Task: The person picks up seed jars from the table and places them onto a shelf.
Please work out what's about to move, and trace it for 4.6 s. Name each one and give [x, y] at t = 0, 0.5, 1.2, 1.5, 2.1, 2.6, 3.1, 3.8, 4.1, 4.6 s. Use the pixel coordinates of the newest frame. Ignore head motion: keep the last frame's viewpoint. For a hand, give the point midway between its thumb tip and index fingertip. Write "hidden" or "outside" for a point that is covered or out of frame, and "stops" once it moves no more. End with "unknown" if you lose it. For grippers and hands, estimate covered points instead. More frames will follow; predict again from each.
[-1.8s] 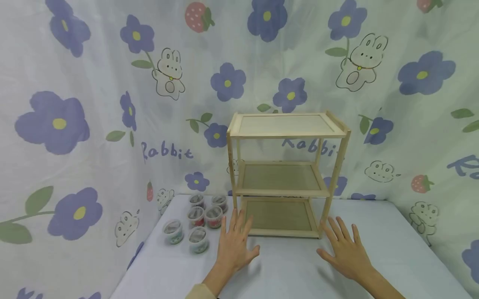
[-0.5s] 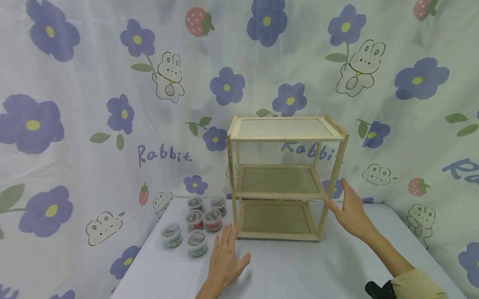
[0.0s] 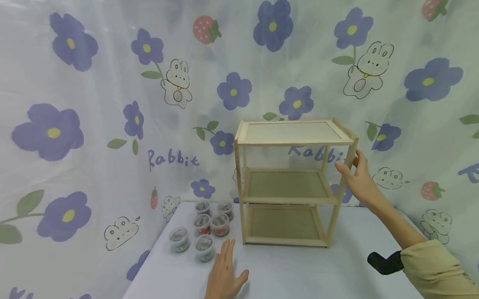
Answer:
seed jar with green label: [205, 248] [205, 248] [205, 248] [205, 245] [205, 244] [206, 246] [218, 244] [252, 210] [271, 170] [301, 126]
left hand: [232, 257] [221, 262] [199, 255] [195, 249] [196, 244] [198, 246] [211, 244] [246, 210] [265, 169] [296, 124]
right hand: [343, 154] [342, 134] [341, 131] [336, 132] stops

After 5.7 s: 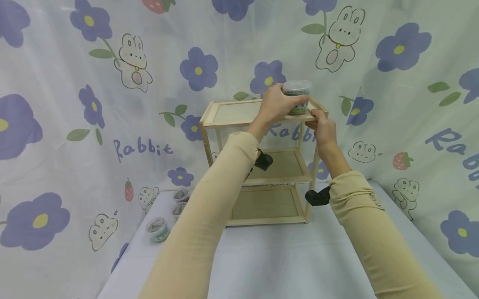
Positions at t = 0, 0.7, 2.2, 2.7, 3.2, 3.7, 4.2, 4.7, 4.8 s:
left hand: [291, 93] [290, 88] [165, 120] [152, 170] [148, 193] [139, 215] [147, 225] stops

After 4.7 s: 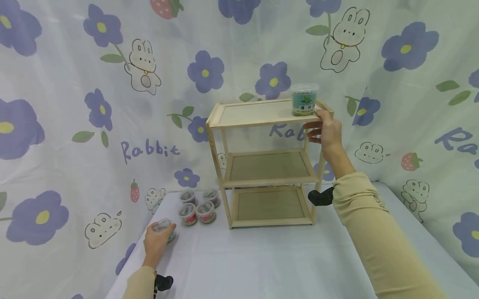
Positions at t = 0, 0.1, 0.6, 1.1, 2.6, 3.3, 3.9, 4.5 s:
seed jar with green label: [164, 230] [164, 230] [156, 226] [158, 193] [208, 99] [232, 108] stops
left hand: [154, 227] [154, 227] [144, 220] [147, 182] [202, 85] [226, 91] [226, 90] [210, 89]

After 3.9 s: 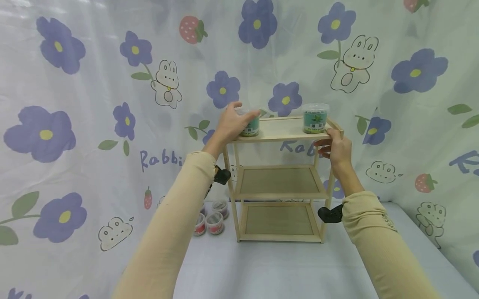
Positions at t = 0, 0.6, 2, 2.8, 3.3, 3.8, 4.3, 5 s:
seed jar with red label: [199, 225] [199, 225] [199, 225] [199, 221] [198, 223] [196, 225] [206, 238] [241, 242]
left hand: [242, 105] [228, 104] [186, 203] [187, 217] [188, 218] [186, 220] [198, 232] [237, 236]

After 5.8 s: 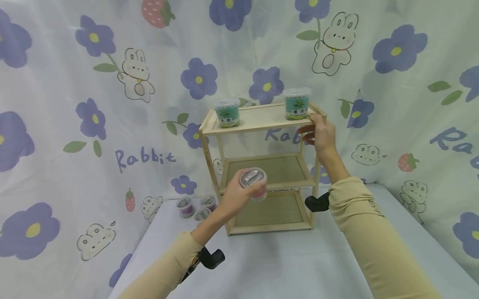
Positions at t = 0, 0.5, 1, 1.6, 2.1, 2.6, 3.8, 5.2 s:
seed jar with red label: [254, 184] [273, 163] [289, 162] [291, 163] stops
left hand: [251, 177] [267, 154] [283, 153] [286, 154] [280, 155] [271, 159] [234, 205] [194, 220]

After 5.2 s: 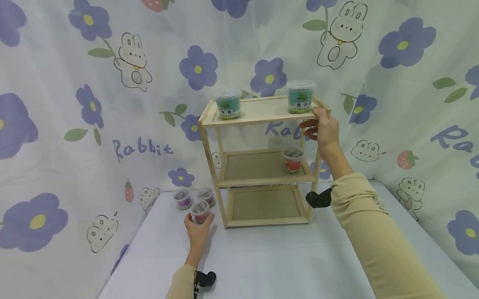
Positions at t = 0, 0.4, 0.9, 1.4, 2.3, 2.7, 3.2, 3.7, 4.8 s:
seed jar with red label: [200, 212] [200, 211] [200, 211] [199, 216] [198, 227] [210, 217] [225, 193] [237, 168] [240, 164]
left hand: [192, 214] [192, 209] [193, 208] [190, 213] [192, 222] [206, 213] [224, 189] [233, 163] [233, 156]

